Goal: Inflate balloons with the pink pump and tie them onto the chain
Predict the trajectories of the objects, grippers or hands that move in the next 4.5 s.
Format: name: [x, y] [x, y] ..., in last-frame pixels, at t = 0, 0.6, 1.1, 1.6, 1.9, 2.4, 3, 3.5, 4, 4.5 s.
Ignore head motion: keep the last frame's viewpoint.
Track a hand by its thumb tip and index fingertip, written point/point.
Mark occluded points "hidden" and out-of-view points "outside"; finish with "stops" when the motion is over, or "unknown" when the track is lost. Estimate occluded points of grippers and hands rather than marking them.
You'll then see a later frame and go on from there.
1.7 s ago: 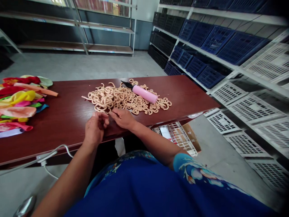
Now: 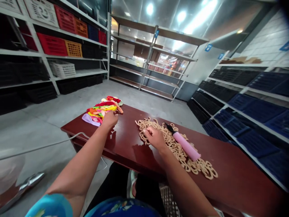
peach balloon: [118, 108] [126, 109] [133, 109] [137, 109] [139, 109] [142, 111] [142, 108] [127, 112] [124, 112] [127, 105]
pink hand pump with black nozzle: [183, 143] [183, 143] [181, 139] [178, 132] [158, 129] [156, 127] [156, 123] [147, 121] [150, 121] [165, 116]
right hand: [146, 130]/[147, 134] [160, 134]/[162, 138] [181, 139]/[185, 138] [179, 138]/[183, 133] [163, 137]/[165, 129] [160, 135]/[163, 127] [159, 130]/[162, 124] [153, 129]/[154, 120] [160, 128]/[161, 119] [175, 122]/[175, 119]

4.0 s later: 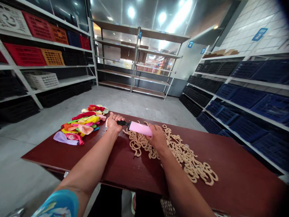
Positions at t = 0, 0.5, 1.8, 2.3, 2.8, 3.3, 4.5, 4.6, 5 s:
peach balloon: [107, 122] [109, 113] [109, 101] [100, 100] [107, 103] [95, 100] [94, 103] [93, 104] [105, 104]
pink hand pump with black nozzle: [137, 128] [153, 120] [147, 122] [150, 121] [146, 121] [148, 122] [149, 122] [150, 122] [144, 122]
left hand: [113, 111]/[113, 120] [115, 106]/[119, 113] [121, 98]/[123, 109] [115, 96]/[119, 108] [121, 100]/[125, 111] [111, 96]/[116, 109] [113, 97]/[117, 110] [111, 96]/[116, 109] [124, 100]/[125, 113]
right hand: [149, 134]/[149, 124] [165, 124]/[164, 121] [154, 126]/[154, 123] [156, 126]/[157, 122] [151, 126]/[153, 123] [154, 127]/[155, 124] [154, 127]/[155, 124] [156, 127]/[156, 124] [149, 127]/[150, 124]

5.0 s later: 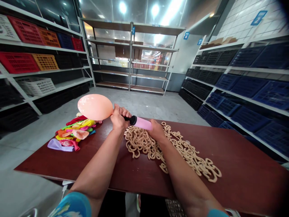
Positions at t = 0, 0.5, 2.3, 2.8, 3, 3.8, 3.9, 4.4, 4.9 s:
peach balloon: [95, 107] [85, 107] [89, 105] [74, 105] [75, 104] [75, 104] [77, 103] [82, 103] [79, 103]
left hand: [116, 101]/[119, 114] [108, 100]/[112, 113] [114, 102]/[118, 114] [103, 99]/[109, 112] [104, 99]/[109, 112] [104, 100]/[108, 112] [107, 100]/[111, 112] [111, 101]/[115, 113] [109, 101]/[113, 113]
right hand: [147, 127]/[148, 123] [153, 127]/[153, 124] [148, 128]/[150, 124] [152, 127]/[153, 123] [154, 127]/[154, 123] [155, 128]/[154, 123] [154, 128]/[154, 124] [148, 127]/[149, 123] [150, 127]/[150, 124]

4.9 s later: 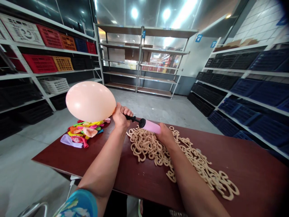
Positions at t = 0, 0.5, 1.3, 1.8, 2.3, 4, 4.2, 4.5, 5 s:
peach balloon: [91, 102] [82, 104] [85, 102] [98, 104] [85, 103] [88, 104] [96, 104] [93, 104] [93, 104]
left hand: [119, 101]/[121, 114] [115, 100]/[117, 112] [117, 101]/[119, 113] [125, 104]/[127, 116] [116, 101]/[118, 113] [118, 103]/[120, 114] [124, 106]/[126, 116] stops

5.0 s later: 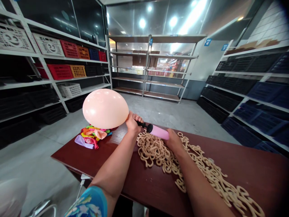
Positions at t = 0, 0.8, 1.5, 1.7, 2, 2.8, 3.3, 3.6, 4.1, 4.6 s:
peach balloon: [106, 108] [105, 110] [93, 108] [102, 110] [107, 109] [110, 113] [153, 115] [184, 117] [207, 118] [202, 117]
pink hand pump with black nozzle: [156, 131] [156, 131] [162, 131] [158, 130] [156, 130] [194, 147] [199, 160] stops
left hand: [132, 110]/[133, 120] [132, 110]/[134, 120] [124, 106]/[125, 117] [131, 109]/[133, 119] [134, 112]/[135, 121] [137, 113]/[137, 121] unknown

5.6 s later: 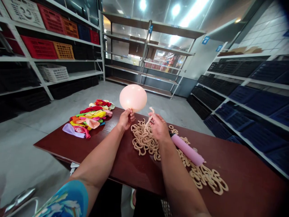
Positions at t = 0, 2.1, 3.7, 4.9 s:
peach balloon: [133, 98] [161, 109] [142, 107] [147, 103]
beige plastic balloon chain: [160, 148] [160, 146] [169, 152] [169, 151]
left hand: [132, 109]/[131, 113] [142, 115]/[140, 119] [140, 116]/[141, 121] [144, 120]/[144, 124]
right hand: [153, 115]/[151, 114] [135, 106]/[131, 97] [143, 122]/[141, 122] [146, 121]/[147, 123]

